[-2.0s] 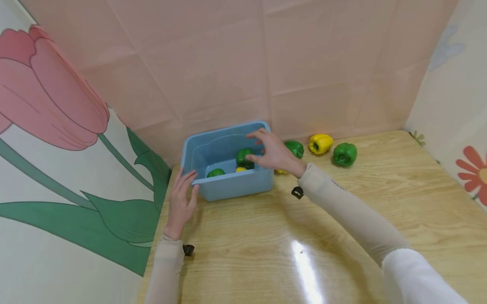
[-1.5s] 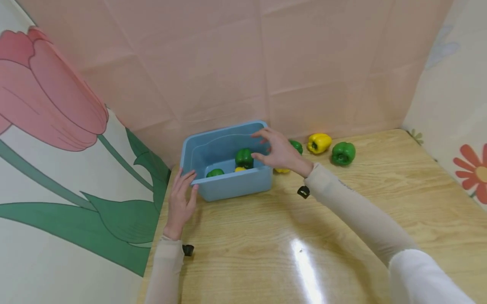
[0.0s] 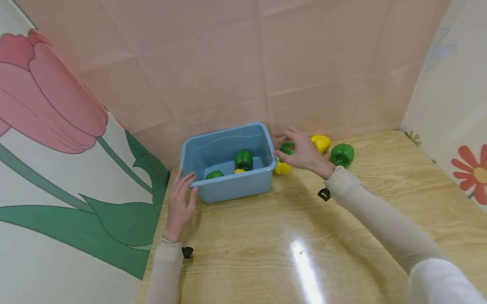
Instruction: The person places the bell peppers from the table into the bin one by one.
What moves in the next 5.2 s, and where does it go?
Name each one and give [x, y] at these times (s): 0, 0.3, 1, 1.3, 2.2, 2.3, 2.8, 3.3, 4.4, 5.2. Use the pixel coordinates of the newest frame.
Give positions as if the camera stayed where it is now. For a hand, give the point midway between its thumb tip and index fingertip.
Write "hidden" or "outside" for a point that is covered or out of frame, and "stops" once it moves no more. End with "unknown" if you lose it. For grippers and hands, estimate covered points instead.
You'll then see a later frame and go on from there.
right hand: [283, 145] [287, 144] [299, 144] [303, 146] [315, 146] [316, 146] [319, 145] [325, 143] [331, 144] [338, 148]

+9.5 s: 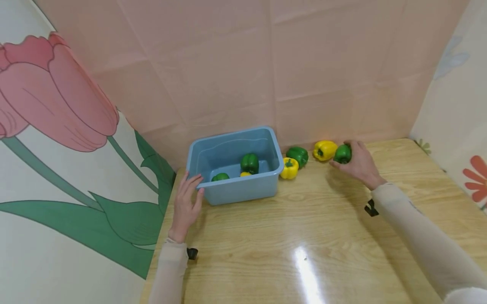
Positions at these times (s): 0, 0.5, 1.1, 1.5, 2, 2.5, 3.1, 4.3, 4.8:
green bell pepper: [344, 154] [342, 151] [338, 150] [335, 149] [333, 148] [330, 147] [326, 146] [318, 143] [312, 142]
right hand: [346, 153] [345, 151] [341, 149] [338, 148] [335, 147] [332, 147] [328, 145] [319, 142] [313, 141]

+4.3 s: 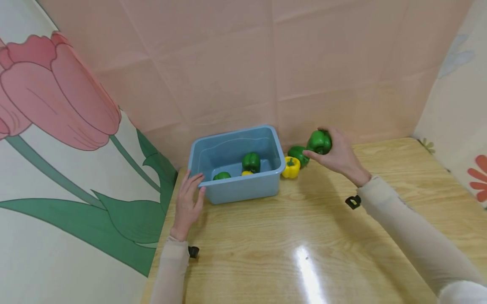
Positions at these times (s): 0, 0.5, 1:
green bell pepper: [320, 143] [314, 142] [308, 139]
right hand: [321, 141] [315, 141] [309, 138]

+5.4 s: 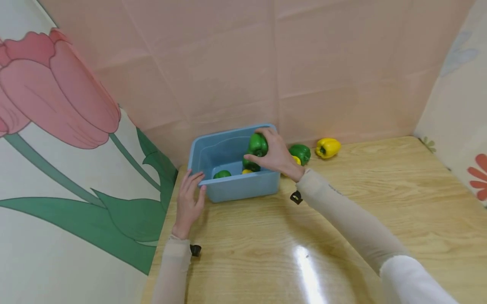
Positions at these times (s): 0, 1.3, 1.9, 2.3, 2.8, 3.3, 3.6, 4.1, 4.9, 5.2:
green bell pepper: [259, 145] [252, 146] [250, 148] [250, 149] [251, 150] [266, 166] stops
right hand: [258, 144] [249, 146] [246, 148] [246, 149] [247, 149] [247, 148] [247, 147] [250, 144] [257, 143] [262, 142]

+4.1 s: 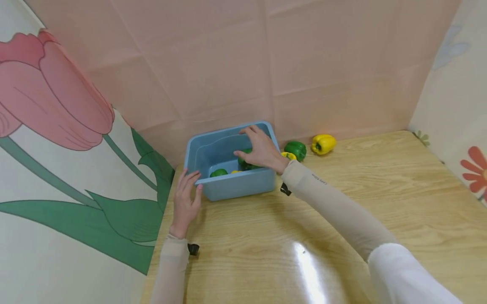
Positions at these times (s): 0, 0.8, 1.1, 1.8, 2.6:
right hand: [245, 142] [252, 141] [257, 140] [265, 139] [277, 136]

